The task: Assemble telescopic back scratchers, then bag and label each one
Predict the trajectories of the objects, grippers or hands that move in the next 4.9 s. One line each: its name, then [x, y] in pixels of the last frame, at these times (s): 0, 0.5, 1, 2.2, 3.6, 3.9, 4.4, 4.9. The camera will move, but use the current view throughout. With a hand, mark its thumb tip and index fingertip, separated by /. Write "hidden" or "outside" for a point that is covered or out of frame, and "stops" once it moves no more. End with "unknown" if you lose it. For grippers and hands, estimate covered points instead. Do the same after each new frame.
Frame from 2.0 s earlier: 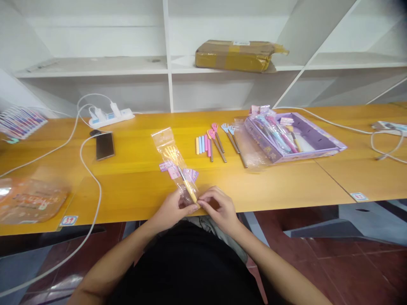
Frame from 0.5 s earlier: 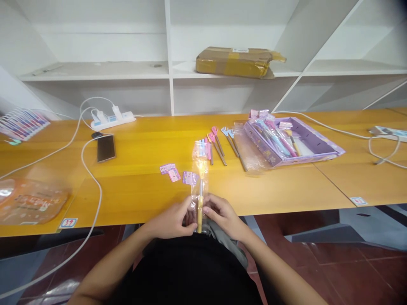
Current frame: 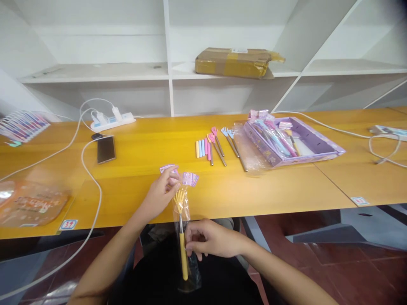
small purple label: [190, 179] [189, 177] [192, 175] [190, 172] [183, 177] [185, 177] [181, 180] [179, 181]
left hand: [179, 183]/[179, 170] [178, 179]/[177, 181] [173, 178]/[172, 183] [171, 177]/[169, 179] [179, 187]/[179, 178] [180, 187]/[180, 178] [178, 187]/[178, 176] [177, 184]/[177, 176]
right hand: [186, 252]/[192, 251] [189, 182]/[189, 175] [192, 181]/[192, 170] [195, 170]/[195, 170] [193, 177]/[183, 172] [193, 176]/[184, 170] [188, 181]/[180, 176] [187, 182]/[178, 177]

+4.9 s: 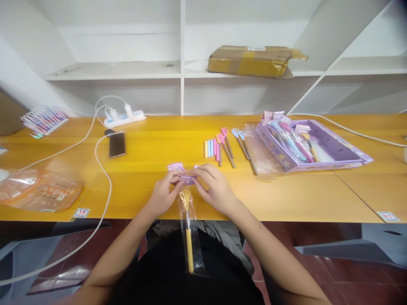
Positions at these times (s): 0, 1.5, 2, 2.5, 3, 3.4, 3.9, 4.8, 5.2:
yellow back scratcher in clear bag: [188, 225] [191, 223] [191, 225] [190, 225] [191, 224] [194, 197] [307, 129] [292, 139] [292, 139]
small purple label: [188, 180] [190, 182] [188, 182] [190, 181] [189, 181] [168, 172] [309, 90] [280, 114] [280, 114]
left hand: [185, 182]/[185, 174] [187, 187]/[182, 172] [189, 187]/[189, 181] [185, 185]/[188, 180] [195, 197]/[191, 181] [184, 184]/[180, 174] [184, 185]/[186, 179] [200, 198]/[201, 201] [205, 147]/[205, 146]
right hand: [195, 181]/[186, 175] [200, 175]/[197, 177] [195, 186]/[192, 187] [191, 183]/[188, 180] [199, 188]/[195, 178] [205, 213]/[205, 208] [305, 145]/[314, 131] [239, 147]/[239, 151] [218, 155]/[224, 158]

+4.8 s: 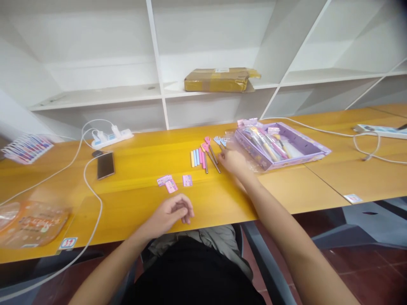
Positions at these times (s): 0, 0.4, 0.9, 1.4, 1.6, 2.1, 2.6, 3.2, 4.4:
yellow handle grip: [192, 159] [192, 158] [189, 160] [176, 193] [180, 199] [185, 203] [187, 207] [188, 210] [186, 210]
telescopic metal rod with yellow claw: [205, 161] [205, 161] [207, 157] [220, 134] [214, 155] [220, 200] [218, 202] [215, 203] [207, 202]
left hand: [188, 208]/[189, 210] [191, 157]/[192, 156] [189, 164]/[187, 166] [172, 199]/[176, 200] [176, 204]/[181, 204] [181, 206]/[186, 205] [182, 210]/[189, 210] [183, 212]/[189, 213] [182, 213]/[188, 215]
right hand: [221, 154]/[223, 157] [204, 164]/[210, 166] [210, 165]/[214, 168] [221, 146]/[225, 153] [218, 167]/[220, 173] [222, 192]/[217, 197] [219, 196]/[213, 204] [218, 196]/[215, 205] [198, 200]/[194, 207]

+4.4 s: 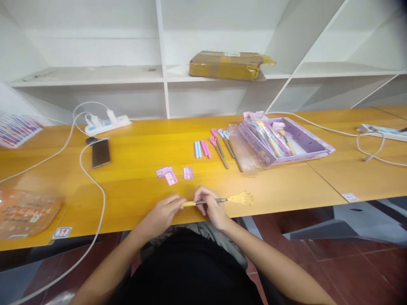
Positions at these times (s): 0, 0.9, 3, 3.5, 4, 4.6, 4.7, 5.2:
yellow handle grip: [187, 204] [186, 191] [122, 193] [129, 196] [139, 190] [180, 195] [179, 194] [174, 196]
telescopic metal rod with yellow claw: [218, 201] [211, 182] [206, 187] [213, 188] [214, 183] [191, 192] stops
left hand: [182, 206]/[188, 208] [174, 193]/[176, 200] [119, 190]/[122, 192] [133, 197]/[128, 199] [138, 195]/[140, 197] [177, 196]/[175, 198] [177, 196]/[175, 199] [171, 197]/[168, 201]
right hand: [200, 194]/[195, 201] [230, 171]/[225, 178] [292, 186]/[277, 179] [294, 185]/[291, 179] unknown

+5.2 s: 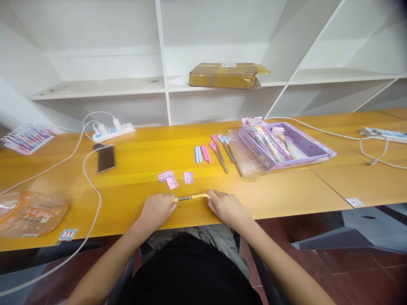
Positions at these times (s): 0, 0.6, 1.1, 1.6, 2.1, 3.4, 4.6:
yellow handle grip: [175, 200] [131, 201] [139, 201] [158, 204] [177, 203] [116, 208] [181, 200]
telescopic metal rod with yellow claw: [189, 197] [214, 195] [216, 192] [206, 191] [189, 200] [198, 202] [193, 197]
left hand: [172, 201]/[169, 205] [129, 199]/[130, 201] [132, 201]/[133, 206] [150, 206]/[152, 208] [166, 205]/[169, 207] [112, 207]/[114, 212] [171, 201]/[171, 205]
right hand: [210, 198]/[210, 201] [304, 195]/[305, 198] [297, 188]/[298, 193] [242, 188]/[248, 190] [208, 200]/[209, 203] [329, 208]/[320, 213] [217, 185]/[220, 190]

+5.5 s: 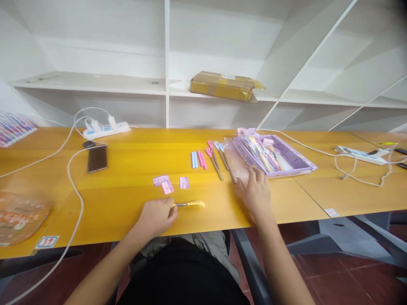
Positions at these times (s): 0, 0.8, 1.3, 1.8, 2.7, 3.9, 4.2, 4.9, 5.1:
yellow handle grip: [173, 206] [168, 193] hidden hidden [195, 215] [188, 204] [189, 211] [175, 205] [168, 203]
telescopic metal rod with yellow claw: [185, 204] [168, 176] [175, 183] [198, 197] [183, 208] [165, 196] [163, 203] [160, 186] [149, 193]
clear plastic bag: [237, 163] [218, 153] [160, 191] [190, 193] [148, 187] [150, 188] [148, 196] [159, 181] [148, 190]
left hand: [173, 207]/[170, 212] [178, 202]/[181, 201] [175, 203]/[179, 201] [193, 223]/[195, 226] [160, 193]/[157, 195] [161, 192]/[162, 193] [178, 203]/[178, 204] [188, 213]/[190, 215] [183, 206]/[187, 210]
right hand: [238, 178]/[244, 169] [238, 190]/[235, 173] [187, 219]/[176, 209] [193, 200]/[188, 204] [190, 217]/[184, 217] [196, 211]/[192, 206] [192, 215]/[193, 210] [188, 221]/[188, 208] [193, 212]/[190, 197]

